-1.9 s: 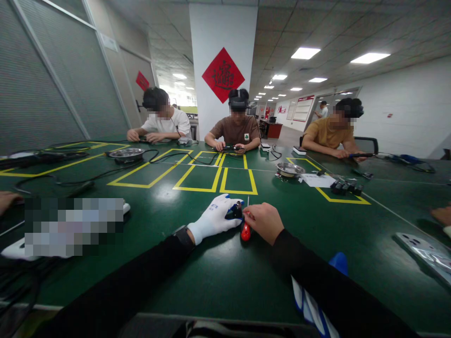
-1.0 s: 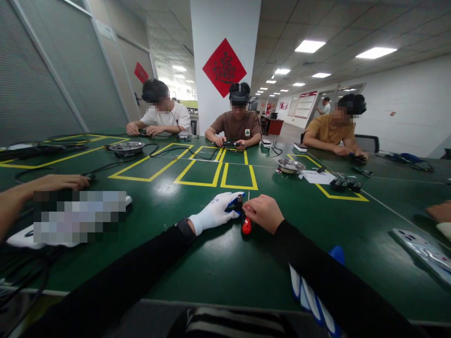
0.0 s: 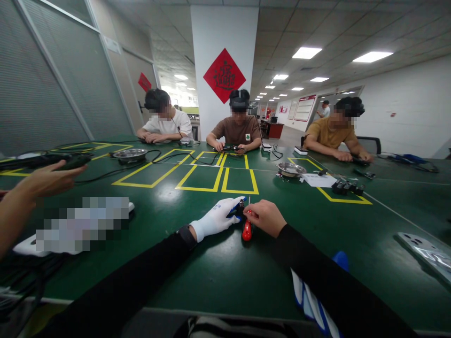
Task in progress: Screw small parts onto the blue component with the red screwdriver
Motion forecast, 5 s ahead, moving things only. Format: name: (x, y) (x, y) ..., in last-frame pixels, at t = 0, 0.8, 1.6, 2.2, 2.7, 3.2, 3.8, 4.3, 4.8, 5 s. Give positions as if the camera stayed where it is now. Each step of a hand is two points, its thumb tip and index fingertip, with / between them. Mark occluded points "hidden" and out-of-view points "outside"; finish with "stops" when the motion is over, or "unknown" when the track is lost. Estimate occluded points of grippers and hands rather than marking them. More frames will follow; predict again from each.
red and black screwdriver: (247, 227) (247, 227) (247, 227) (247, 227) (249, 229) (252, 196) (289, 194) (277, 195) (279, 195) (275, 189)
right hand: (248, 214)/(246, 215) (248, 214)/(246, 214) (247, 215)/(246, 215) (253, 216)/(248, 220) (255, 225)/(248, 220) (254, 205)/(255, 198) (281, 195)/(278, 193) (264, 200)/(264, 196) (265, 199)/(266, 194) (263, 196)/(263, 191)

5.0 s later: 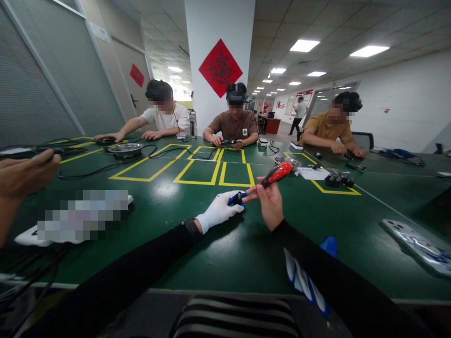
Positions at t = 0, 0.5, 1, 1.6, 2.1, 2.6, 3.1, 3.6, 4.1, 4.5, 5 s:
red and black screwdriver: (270, 178) (267, 185) (262, 180) (263, 178) (263, 177) (270, 183) (271, 186) (268, 184) (269, 182) (269, 186) (271, 194)
right hand: (259, 185)/(259, 181) (251, 190)/(258, 187) (256, 188)/(254, 179) (255, 189)/(256, 180) (259, 188)/(256, 180) (254, 189)/(262, 181) (254, 189)/(259, 187) (257, 191)/(257, 182) (258, 190)/(258, 182) (255, 188)/(259, 187) (251, 192)/(258, 191)

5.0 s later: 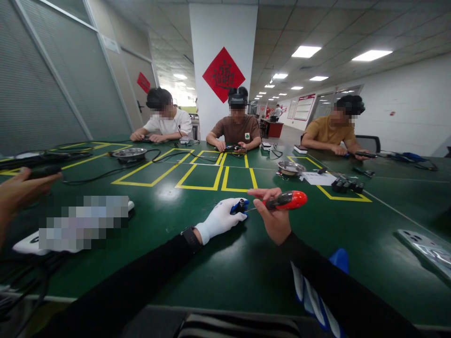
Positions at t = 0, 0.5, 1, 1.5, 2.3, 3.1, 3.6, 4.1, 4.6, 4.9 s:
red and black screwdriver: (277, 203) (271, 188) (270, 187) (271, 193) (271, 194) (274, 194) (273, 193) (274, 192) (266, 191) (272, 194)
right hand: (255, 200)/(263, 199) (257, 197)/(256, 188) (261, 194)/(262, 184) (271, 199)/(264, 187) (259, 202)/(254, 199) (262, 200)/(258, 196) (260, 201)/(255, 199) (260, 201)/(256, 198) (258, 198)/(257, 184) (254, 198)/(256, 196)

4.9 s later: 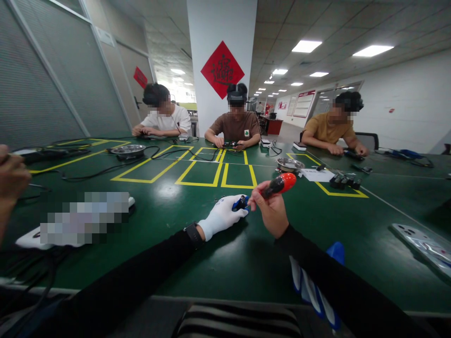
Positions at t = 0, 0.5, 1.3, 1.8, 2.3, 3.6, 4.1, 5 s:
red and black screwdriver: (271, 189) (280, 186) (285, 189) (274, 195) (258, 194) (250, 194) (257, 189) (255, 188)
left hand: (247, 211)/(248, 207) (247, 211)/(248, 196) (245, 215)/(243, 188) (243, 209)/(239, 182) (216, 190)/(217, 187) (214, 191)/(216, 191) (215, 180)/(219, 180) (218, 181)/(222, 182)
right hand: (254, 193)/(256, 191) (267, 189)/(261, 190) (276, 183)/(272, 187) (261, 190)/(266, 191) (260, 191)/(261, 191) (254, 192)/(254, 190) (264, 187)/(262, 186) (269, 185)/(265, 187)

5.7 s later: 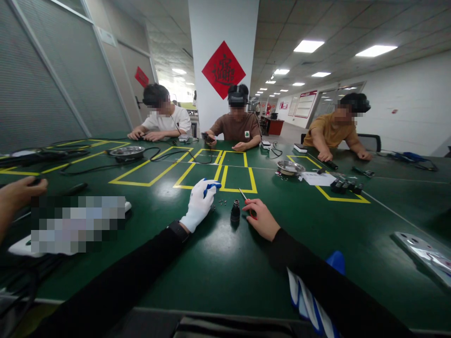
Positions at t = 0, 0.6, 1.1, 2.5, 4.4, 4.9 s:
red and black screwdriver: (249, 206) (246, 210) (246, 210) hidden (266, 196) (263, 192)
left hand: (215, 187)/(219, 186) (233, 214)/(240, 212) (237, 221)/(240, 220) (238, 223)/(242, 197) unknown
right hand: (251, 218)/(242, 212) (246, 220)/(242, 219) (243, 222)/(233, 221) (241, 214)/(240, 215) (272, 193)/(271, 197) (269, 194)/(270, 197)

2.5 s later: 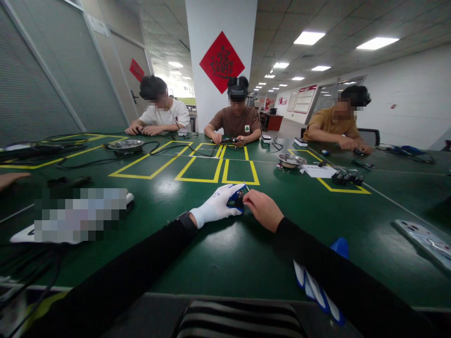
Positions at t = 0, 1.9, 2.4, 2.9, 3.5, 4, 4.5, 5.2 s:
right hand: (245, 202)/(244, 204) (276, 182)/(275, 186) (273, 182)/(274, 186) (274, 182)/(274, 186) (288, 178)/(281, 181) (280, 178)/(275, 180) (272, 183)/(271, 181) (272, 184)/(272, 183)

